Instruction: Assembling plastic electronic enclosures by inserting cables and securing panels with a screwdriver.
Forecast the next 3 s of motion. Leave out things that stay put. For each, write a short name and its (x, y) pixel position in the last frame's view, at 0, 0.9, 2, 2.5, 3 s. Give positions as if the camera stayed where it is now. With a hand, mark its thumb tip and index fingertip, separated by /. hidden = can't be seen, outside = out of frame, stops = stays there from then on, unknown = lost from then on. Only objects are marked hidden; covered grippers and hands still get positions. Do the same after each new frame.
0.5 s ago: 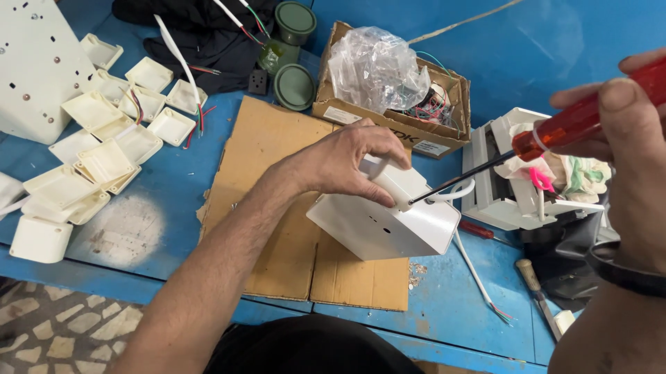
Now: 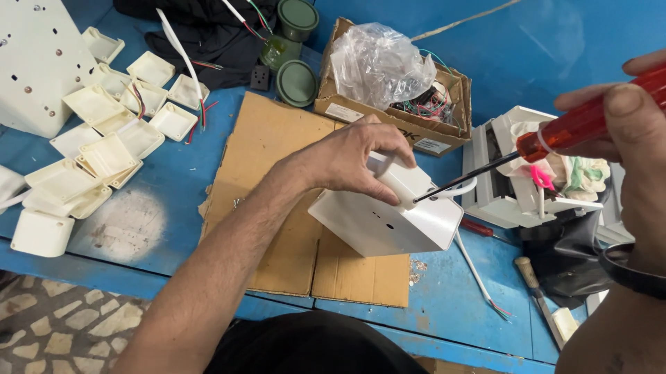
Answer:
red-handled screwdriver: (562, 131) (573, 130) (559, 169) (555, 171) (545, 177)
white enclosure with cable: (392, 214) (423, 215) (434, 211) stops
left hand: (392, 205)/(409, 167) (437, 208)/(445, 197) (435, 217)/(447, 205) (435, 219)/(445, 209) (437, 223)/(449, 208)
right hand: (608, 95)/(622, 70) (656, 108)/(659, 52) outside outside/(656, 157) outside/(658, 180)

